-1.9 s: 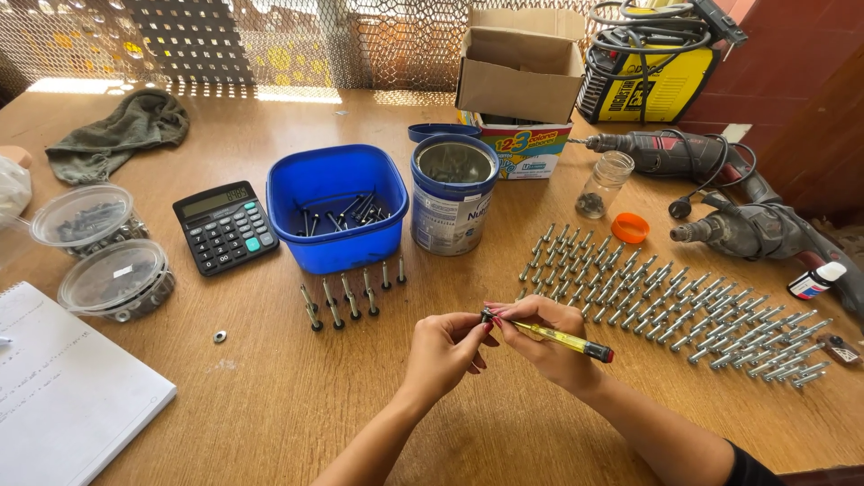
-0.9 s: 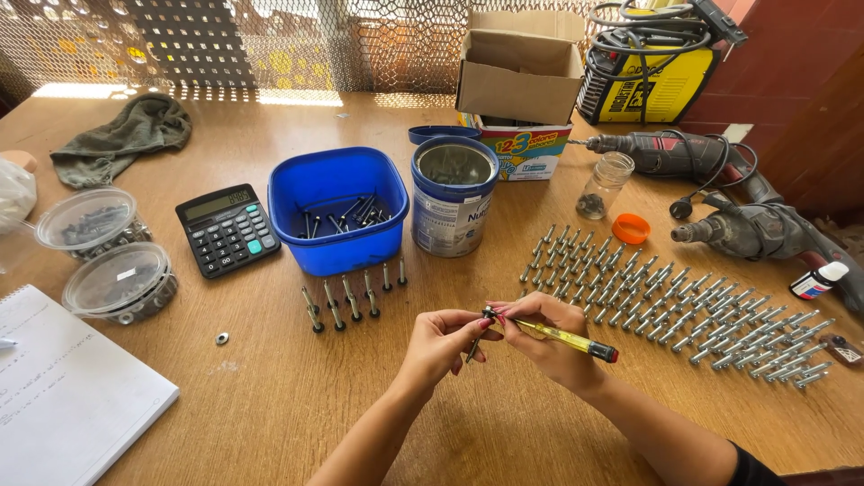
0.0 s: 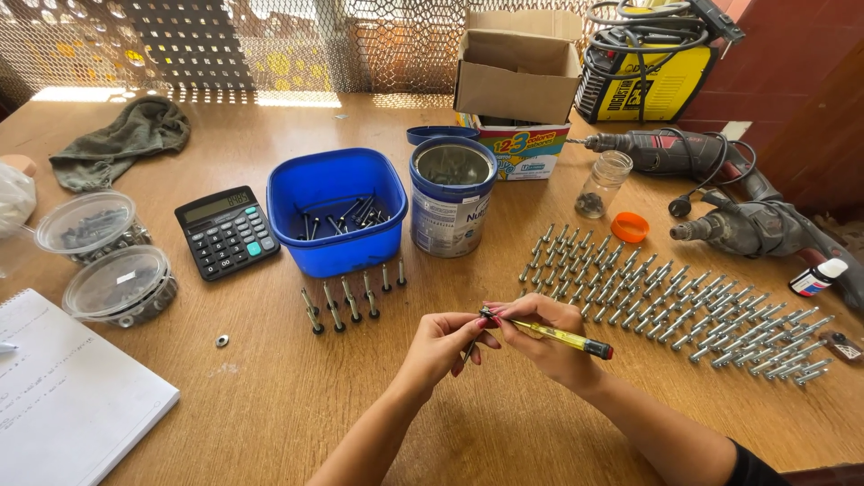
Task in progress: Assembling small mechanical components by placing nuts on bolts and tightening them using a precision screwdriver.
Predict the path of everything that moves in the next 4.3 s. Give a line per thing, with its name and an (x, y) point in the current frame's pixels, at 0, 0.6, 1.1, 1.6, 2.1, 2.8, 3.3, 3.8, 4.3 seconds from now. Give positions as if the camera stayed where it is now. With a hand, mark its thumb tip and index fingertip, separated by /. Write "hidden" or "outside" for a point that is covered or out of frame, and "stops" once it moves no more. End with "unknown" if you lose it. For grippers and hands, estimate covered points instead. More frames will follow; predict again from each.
yellow precision screwdriver with black and red cap: (558, 335) (559, 337) (559, 337) (553, 336) (549, 331) (534, 343) (555, 319) (555, 301) (554, 307)
long steel bolt with dark washer: (475, 336) (478, 338) (478, 339) (480, 335) (477, 321) (484, 319) (473, 327) (474, 333) (477, 334)
left hand: (484, 320)/(498, 326) (493, 327)/(494, 320) (490, 326)/(493, 320) (492, 331)/(493, 322) (487, 306)/(485, 300) (486, 322)/(493, 311) (477, 312)/(488, 314) (485, 316)/(496, 317) (483, 318)/(499, 325)
right hand: (499, 325)/(499, 319) (491, 326)/(498, 322) (491, 326)/(499, 323) (490, 325)/(497, 322) (496, 309)/(482, 309) (484, 334)/(474, 328) (509, 312)/(504, 295) (507, 314)/(501, 302) (507, 319)/(503, 309)

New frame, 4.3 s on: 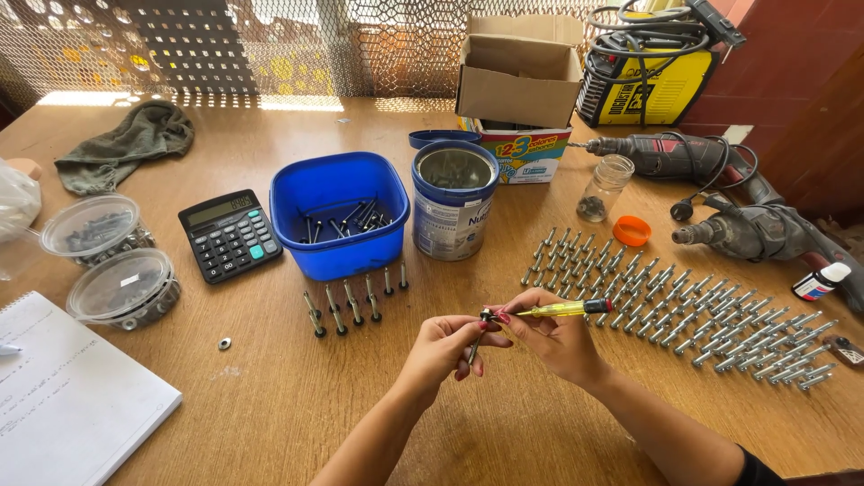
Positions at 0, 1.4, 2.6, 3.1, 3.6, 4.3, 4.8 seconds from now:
left hand: (484, 322)/(500, 329) (495, 338)/(496, 338) (507, 344)/(494, 351) (499, 336)/(509, 353) (495, 331)/(508, 345) (505, 341)/(499, 356) (498, 330)/(509, 353)

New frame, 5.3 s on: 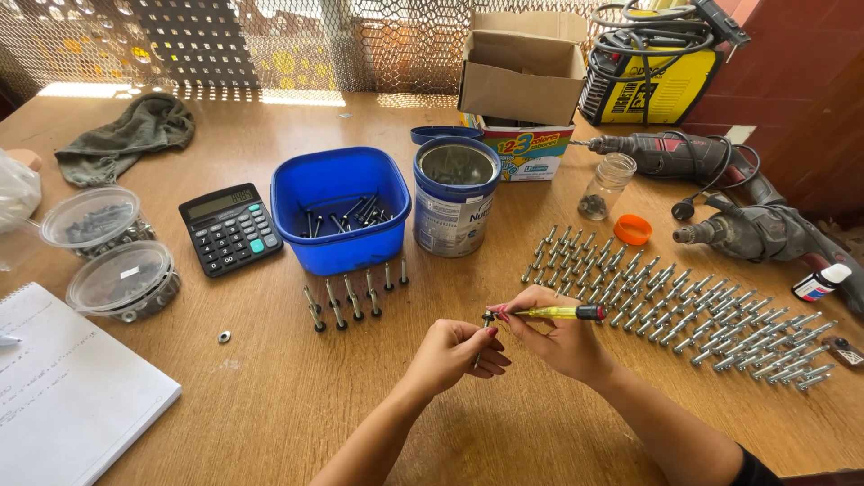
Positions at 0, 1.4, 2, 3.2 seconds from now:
yellow precision screwdriver with black and red cap: (551, 313) (541, 316) (541, 321) (536, 323)
long steel bolt with dark washer: (481, 337) (478, 332) (479, 332) (466, 300)
left hand: (498, 331)/(506, 350) (489, 328)/(488, 355) (494, 328)/(491, 348) (471, 304)/(483, 292)
right hand: (506, 318)/(507, 314) (498, 324)/(496, 312) (501, 325)/(497, 315) (497, 317)/(480, 304)

